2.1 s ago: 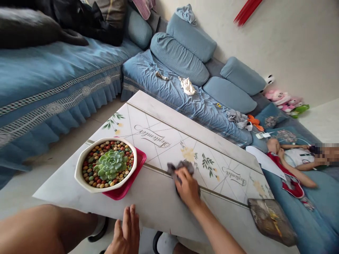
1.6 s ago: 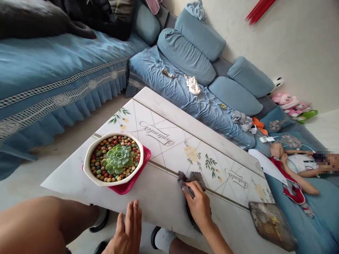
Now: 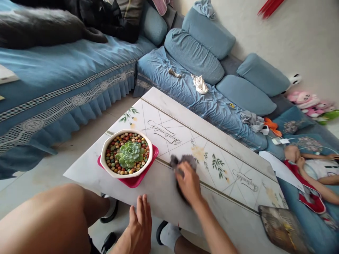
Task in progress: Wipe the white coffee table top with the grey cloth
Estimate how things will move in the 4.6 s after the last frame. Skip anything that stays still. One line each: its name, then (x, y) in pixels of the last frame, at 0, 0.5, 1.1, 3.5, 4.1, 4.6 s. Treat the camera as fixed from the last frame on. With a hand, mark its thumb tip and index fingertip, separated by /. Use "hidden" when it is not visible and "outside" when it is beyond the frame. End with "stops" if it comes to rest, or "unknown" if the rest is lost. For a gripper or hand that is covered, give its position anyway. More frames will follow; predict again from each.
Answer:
grey cloth: (184, 173) (174, 156) (176, 176) (236, 198) (209, 196) (209, 196)
left hand: (150, 227)/(149, 205) (151, 228)/(150, 204) (150, 229)/(150, 206) (138, 225)/(144, 206) (143, 216)/(151, 198) (142, 222)/(151, 203)
right hand: (177, 172)/(177, 172) (168, 163)/(161, 152) (172, 181)/(164, 169) (233, 184)/(230, 181) (203, 189)/(201, 187) (201, 186)/(200, 187)

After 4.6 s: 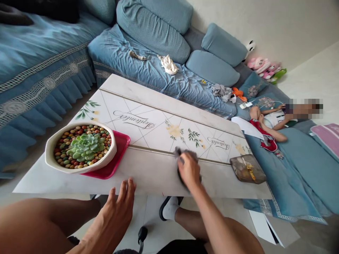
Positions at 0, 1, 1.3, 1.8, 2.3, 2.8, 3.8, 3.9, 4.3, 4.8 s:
grey cloth: (187, 164) (187, 153) (186, 171) (190, 171) (187, 168) (185, 172) (182, 158) (184, 166) (185, 163) (184, 163)
right hand: (180, 158)/(179, 159) (180, 150)/(181, 152) (178, 165)/(179, 164) (179, 160)/(180, 163) (177, 158)/(177, 160) (175, 163)/(176, 165) (180, 168)/(177, 165) (185, 179)/(178, 172) (176, 170)/(174, 159) (174, 170)/(171, 158)

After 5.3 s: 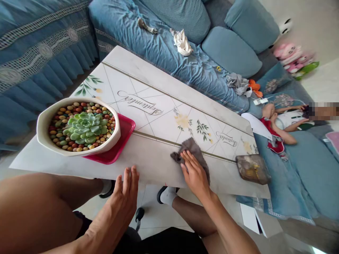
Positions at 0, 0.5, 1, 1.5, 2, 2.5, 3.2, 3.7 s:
grey cloth: (191, 157) (190, 152) (190, 134) (196, 179) (197, 181) (193, 178) (212, 182) (173, 173)
left hand: (133, 194)/(139, 175) (133, 194)/(138, 174) (131, 194)/(137, 175) (128, 192)/(136, 175) (119, 192)/(136, 175) (119, 191)/(137, 173) (122, 194)/(136, 174) (121, 196)/(134, 174)
right hand: (182, 165)/(179, 152) (180, 158)/(177, 146) (180, 129)/(180, 125) (190, 190)/(179, 188) (189, 192)/(178, 188) (185, 191)/(173, 186) (205, 194)/(197, 189) (159, 184)/(152, 176)

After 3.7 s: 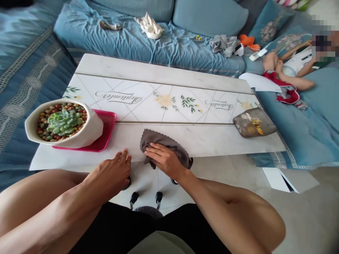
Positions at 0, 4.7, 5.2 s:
grey cloth: (164, 147) hidden (186, 82)

